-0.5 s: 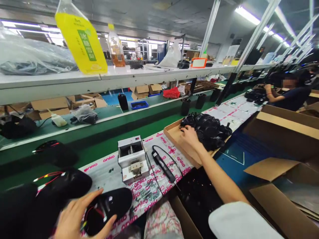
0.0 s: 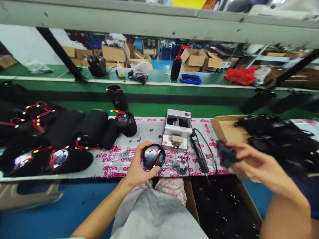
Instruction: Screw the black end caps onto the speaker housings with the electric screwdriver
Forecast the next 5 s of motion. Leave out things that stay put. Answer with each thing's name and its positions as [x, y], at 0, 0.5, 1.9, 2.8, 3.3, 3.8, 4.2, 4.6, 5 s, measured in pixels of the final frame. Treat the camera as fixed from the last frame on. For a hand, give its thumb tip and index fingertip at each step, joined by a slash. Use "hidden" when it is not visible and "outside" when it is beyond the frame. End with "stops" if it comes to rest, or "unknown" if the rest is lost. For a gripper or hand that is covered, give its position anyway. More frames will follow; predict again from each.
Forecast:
black end cap with strap: [226, 154] [179, 164] [177, 154] [175, 153] [175, 153] [175, 153] [172, 155] [168, 153] [169, 151]
left hand: [157, 164]/[150, 144] [158, 158]/[157, 158] [165, 153]/[164, 149] [164, 158]/[166, 157] [164, 159]/[166, 161] [161, 156]/[162, 158] [160, 152]/[161, 155] [151, 154]/[156, 152] [157, 162]/[161, 164]
right hand: [231, 156]/[232, 158] [180, 171]/[178, 157] [176, 170]/[177, 140] [175, 168]/[173, 137] [177, 168]/[174, 139] [178, 168]/[175, 139] [168, 169]/[172, 139] [166, 166]/[166, 142] [171, 162]/[167, 142]

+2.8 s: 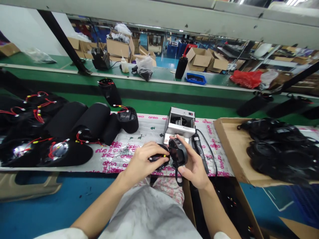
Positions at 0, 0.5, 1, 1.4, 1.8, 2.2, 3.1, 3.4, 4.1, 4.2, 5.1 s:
black end cap with strap: [178, 152] [178, 152] [178, 152] [175, 154] [170, 152] [172, 151] [173, 149] [174, 149] [174, 151] stops
left hand: [166, 157]/[169, 156] [165, 158]/[168, 160] [163, 154]/[164, 157] [162, 151]/[163, 153] [153, 152]/[158, 151] [159, 161]/[163, 163] [159, 150]/[162, 144] [163, 157]/[165, 159] [164, 152]/[163, 155] [163, 152]/[162, 155] [162, 150]/[163, 153]
right hand: [177, 167]/[177, 136] [180, 168]/[177, 138] [181, 168]/[178, 138] [171, 168]/[176, 138] [168, 165]/[169, 140] [174, 161]/[170, 141] [176, 161]/[172, 143] [178, 159]/[173, 143] [174, 164]/[172, 145] [174, 165]/[172, 145] [182, 163]/[174, 143]

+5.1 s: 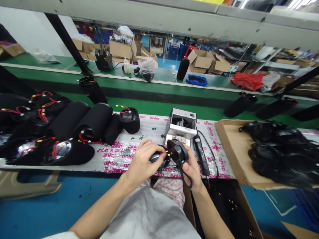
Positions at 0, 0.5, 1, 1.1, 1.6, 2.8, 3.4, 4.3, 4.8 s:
black end cap with strap: [177, 153] [173, 155] [175, 154] [175, 154] [173, 157] [171, 156] [169, 157] [159, 158] [160, 156]
left hand: [163, 151]/[165, 154] [164, 153]/[166, 155] [163, 152]/[167, 153] [163, 152]/[166, 152] [162, 152]/[163, 159] [161, 152]/[164, 155] [159, 155]/[166, 153] [150, 150]/[157, 143] [149, 148]/[161, 144]
right hand: [184, 164]/[176, 144] [170, 166]/[175, 148] [175, 166]/[176, 147] [174, 167]/[176, 147] [173, 169]/[176, 146] [170, 168]/[175, 146] [166, 175]/[174, 148] [161, 168]/[164, 142] [170, 164]/[168, 146]

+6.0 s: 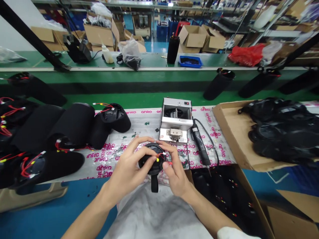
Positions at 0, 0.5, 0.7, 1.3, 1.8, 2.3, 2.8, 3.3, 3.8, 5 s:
left hand: [153, 154]/[155, 156] [137, 152]/[147, 142] [138, 153]/[148, 143] [139, 151]/[150, 143] [149, 171]/[153, 140] [153, 173]/[155, 140] [142, 151]/[154, 141] [144, 150]/[154, 141] [151, 150]/[154, 150] [146, 147]/[153, 138]

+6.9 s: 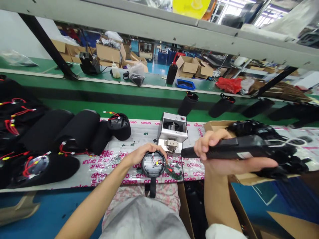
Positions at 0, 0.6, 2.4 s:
black electric screwdriver: [232, 148] [216, 141] hidden
black end cap with strap: [153, 163] [154, 163] [163, 161]
left hand: [156, 150]/[166, 162] [157, 149]/[166, 161] [160, 150]/[168, 153]
right hand: [268, 157]/[207, 144] [252, 140]/[196, 139] unknown

